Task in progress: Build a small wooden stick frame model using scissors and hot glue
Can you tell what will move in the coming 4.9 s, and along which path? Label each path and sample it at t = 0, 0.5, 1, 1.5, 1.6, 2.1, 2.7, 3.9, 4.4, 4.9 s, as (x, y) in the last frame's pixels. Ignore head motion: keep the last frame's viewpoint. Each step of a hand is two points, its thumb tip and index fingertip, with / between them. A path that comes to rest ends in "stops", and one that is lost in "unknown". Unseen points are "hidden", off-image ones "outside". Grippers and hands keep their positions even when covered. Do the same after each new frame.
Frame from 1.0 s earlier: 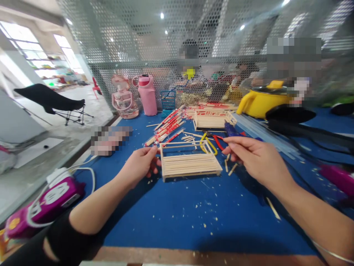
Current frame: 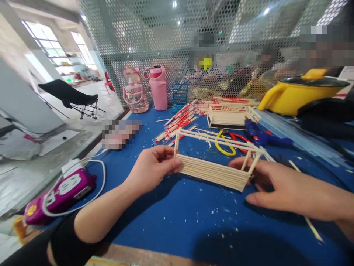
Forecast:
wooden stick frame model: (213, 166) (215, 163) (214, 160) (212, 158) (206, 156) (204, 155) (212, 150) (208, 177) (214, 183) (226, 188)
blue hot glue gun: (264, 137) (264, 137) (264, 137) (264, 137) (264, 137) (264, 137) (264, 137) (264, 136) (284, 116) (334, 140)
left hand: (185, 160)/(182, 159) (186, 155)/(184, 161) (181, 151)/(185, 146) (181, 151)/(180, 155) (180, 149)/(177, 157) (178, 149)/(178, 151) (179, 154)/(181, 136) (182, 158)/(184, 155) (182, 155)/(186, 151) (182, 156)/(188, 152)

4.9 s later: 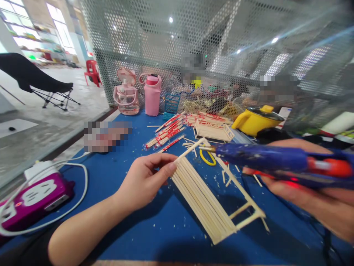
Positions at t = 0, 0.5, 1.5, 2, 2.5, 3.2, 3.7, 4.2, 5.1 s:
wooden stick frame model: (213, 194) (211, 195) (211, 195) (211, 195) (207, 189) (197, 162) (197, 161) (200, 160) (203, 174)
blue hot glue gun: (279, 162) (257, 162) (256, 163) (258, 163) (305, 130) (234, 145) stops
short wooden stick: (258, 180) (258, 180) (258, 180) (258, 180) (258, 180) (258, 180) (255, 177) (245, 176) (205, 168)
left hand: (178, 165)/(181, 161) (179, 166)/(182, 162) (179, 166)/(182, 162) (179, 167)/(183, 163) (176, 161)/(175, 158) (174, 163)/(168, 164) (179, 165)/(172, 163) (178, 162)/(177, 162) (186, 173)/(185, 169)
right hand: (266, 185)/(265, 160) (247, 179)/(231, 174) (245, 180)/(235, 176) (247, 178)/(236, 176) (295, 146)/(294, 126) (246, 153)/(236, 140) (252, 177)/(259, 186) unknown

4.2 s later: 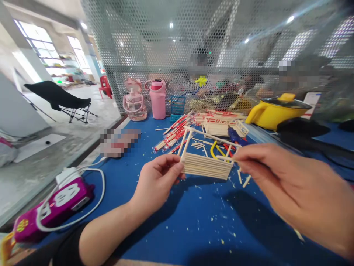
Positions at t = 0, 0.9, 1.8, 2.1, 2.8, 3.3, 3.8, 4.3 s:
wooden stick frame model: (209, 160) (212, 175) (213, 176) (215, 177) (216, 168) (216, 167) (206, 158) (224, 182)
short wooden stick: (261, 174) (207, 167) (208, 163) (213, 167) (203, 178) (204, 177) (334, 106) hidden
left hand: (185, 164)/(185, 163) (194, 175)/(193, 170) (193, 175)/(194, 170) (193, 177)/(194, 172) (194, 176)/(194, 172) (194, 175)/(193, 170) (182, 157)/(175, 156) (189, 167)/(184, 168)

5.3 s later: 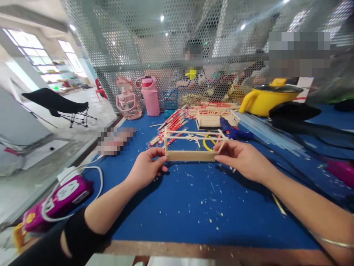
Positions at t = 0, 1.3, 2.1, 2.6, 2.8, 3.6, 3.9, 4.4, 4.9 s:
wooden stick frame model: (192, 150) (189, 157) (190, 170) (193, 160) (193, 161) (191, 162) (194, 162) stops
left hand: (169, 156)/(167, 156) (153, 161)/(152, 154) (160, 146)/(164, 151) (164, 158)/(162, 161) (170, 174)/(167, 168) (168, 174)/(167, 172) (163, 172)/(157, 172) (215, 216)/(192, 214) (223, 221)/(194, 207)
right hand: (214, 158)/(213, 150) (218, 170)/(218, 160) (216, 178)/(214, 166) (215, 163)/(215, 162) (215, 165)/(216, 163) (216, 165)/(217, 163) (215, 167)/(216, 162) (215, 166)/(217, 164) (213, 164)/(214, 163)

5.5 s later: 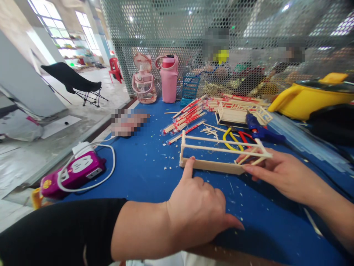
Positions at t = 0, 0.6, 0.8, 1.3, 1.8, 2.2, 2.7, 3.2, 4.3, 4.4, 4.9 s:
wooden stick frame model: (218, 157) (218, 157) (215, 157) (215, 158) (211, 157) (212, 157) (213, 156) (212, 157) (229, 144) stops
left hand: (247, 231)/(209, 205) (248, 232)/(211, 205) (250, 235)/(213, 205) (255, 236)/(213, 206) (248, 237)/(240, 235) (253, 218)/(229, 219) (288, 225)/(239, 199) unknown
right hand: (242, 165)/(240, 163) (242, 165)/(239, 163) (240, 166)/(240, 163) (242, 169)/(244, 164) (242, 167)/(240, 163) (242, 166)/(241, 163) (242, 167)/(241, 163) (243, 167)/(242, 163) (265, 147)/(262, 148) (266, 147)/(259, 148) (262, 147)/(257, 154)

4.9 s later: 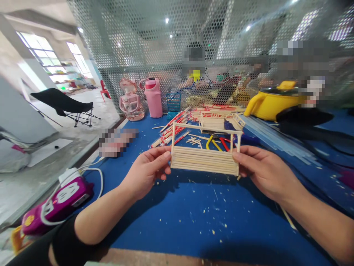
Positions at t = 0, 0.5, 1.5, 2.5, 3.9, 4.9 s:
left hand: (174, 153)/(175, 151) (174, 155)/(174, 159) (173, 154)/(168, 155) (175, 160)/(169, 150) (175, 157)/(172, 151) (173, 155)/(168, 144)
right hand: (231, 153)/(230, 159) (230, 155)/(230, 158) (231, 165)/(231, 164) (232, 156)/(232, 158) (232, 157)/(231, 157) (238, 156)/(235, 151)

